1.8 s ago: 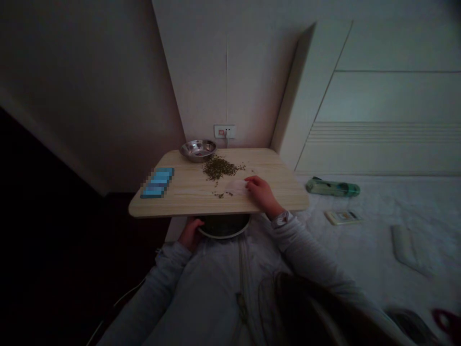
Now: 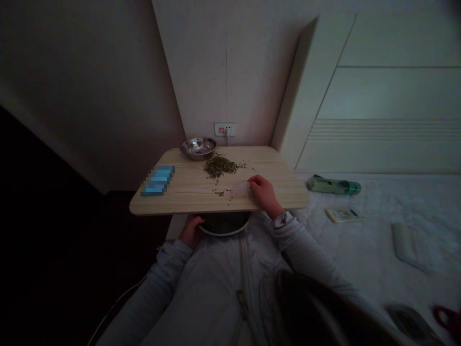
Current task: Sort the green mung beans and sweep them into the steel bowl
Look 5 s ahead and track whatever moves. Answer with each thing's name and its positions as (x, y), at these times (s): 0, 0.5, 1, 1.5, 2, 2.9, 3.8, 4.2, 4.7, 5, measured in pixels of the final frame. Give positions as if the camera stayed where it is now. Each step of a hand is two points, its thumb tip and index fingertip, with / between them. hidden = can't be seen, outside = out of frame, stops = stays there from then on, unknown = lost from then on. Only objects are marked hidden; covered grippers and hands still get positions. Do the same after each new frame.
clear plastic scraper: (241, 188) (239, 190) (239, 194) (239, 194) (236, 197) (241, 186) (241, 189) (240, 192) (249, 190) (259, 201)
right hand: (253, 184)/(248, 183) (251, 186)/(246, 185) (251, 187)/(246, 186) (250, 187)/(245, 187) (248, 191)/(242, 190) (254, 183)/(249, 180) (253, 184)/(248, 182) (253, 185)/(247, 184) (262, 187)/(256, 183) (273, 201)/(268, 196)

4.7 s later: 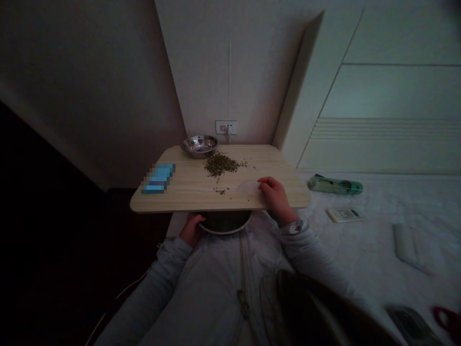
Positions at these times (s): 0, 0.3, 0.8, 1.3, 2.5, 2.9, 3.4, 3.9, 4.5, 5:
clear plastic scraper: (249, 188) (259, 200) (246, 198) (241, 194) (234, 196) (239, 192) (241, 188) (239, 187) (235, 187) (241, 182)
right hand: (263, 185)/(257, 182) (274, 200)/(269, 195) (261, 197)/(255, 192) (256, 192)/(250, 188) (248, 196)/(243, 191) (251, 193)/(247, 188) (254, 190)/(250, 184) (252, 187)/(247, 183) (248, 187)/(243, 183) (249, 185)/(248, 178)

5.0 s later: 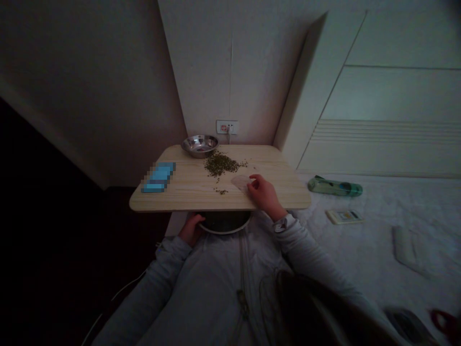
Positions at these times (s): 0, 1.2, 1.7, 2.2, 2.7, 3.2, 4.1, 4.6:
clear plastic scraper: (241, 183) (261, 184) (254, 168) (254, 162) (231, 181) (233, 182) (234, 186) (232, 188)
right hand: (249, 185)/(248, 178) (270, 181)/(267, 178) (262, 165)/(261, 164) (261, 161)/(260, 159) (241, 178)/(239, 176) (243, 178)/(241, 177) (243, 183)/(242, 182) (242, 185)/(241, 184)

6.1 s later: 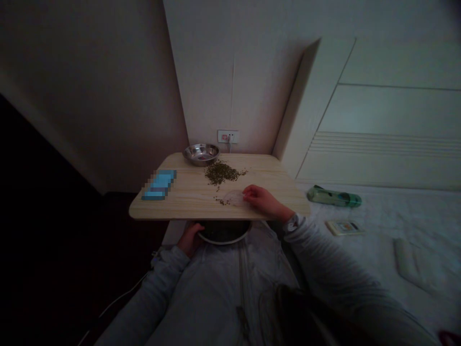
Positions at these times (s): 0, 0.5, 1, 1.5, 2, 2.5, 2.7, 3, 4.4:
clear plastic scraper: (234, 198) (234, 198) (240, 194) (232, 193) (241, 199) (239, 210) (233, 216) (229, 211) (234, 201)
right hand: (245, 199)/(244, 196) (245, 200)/(244, 196) (250, 194)/(249, 191) (245, 190)/(242, 189) (254, 198)/(250, 199) (252, 215)/(247, 213) (247, 221)/(242, 220) (244, 213)/(240, 211) (245, 199)/(242, 197)

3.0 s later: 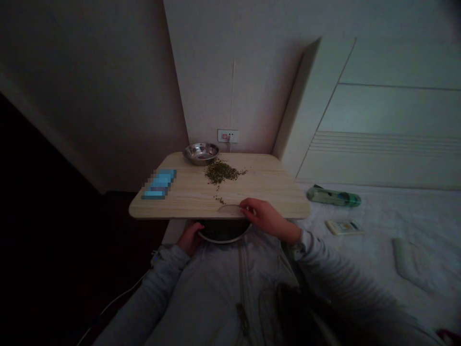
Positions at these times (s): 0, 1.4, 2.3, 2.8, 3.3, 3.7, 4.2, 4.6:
clear plastic scraper: (229, 210) (233, 201) (233, 206) (236, 198) (233, 202) (231, 206) stops
right hand: (244, 212)/(240, 210) (245, 198)/(242, 196) (246, 203)/(243, 202) (247, 197)/(245, 196) (245, 200)/(242, 199) (244, 203)/(241, 202) stops

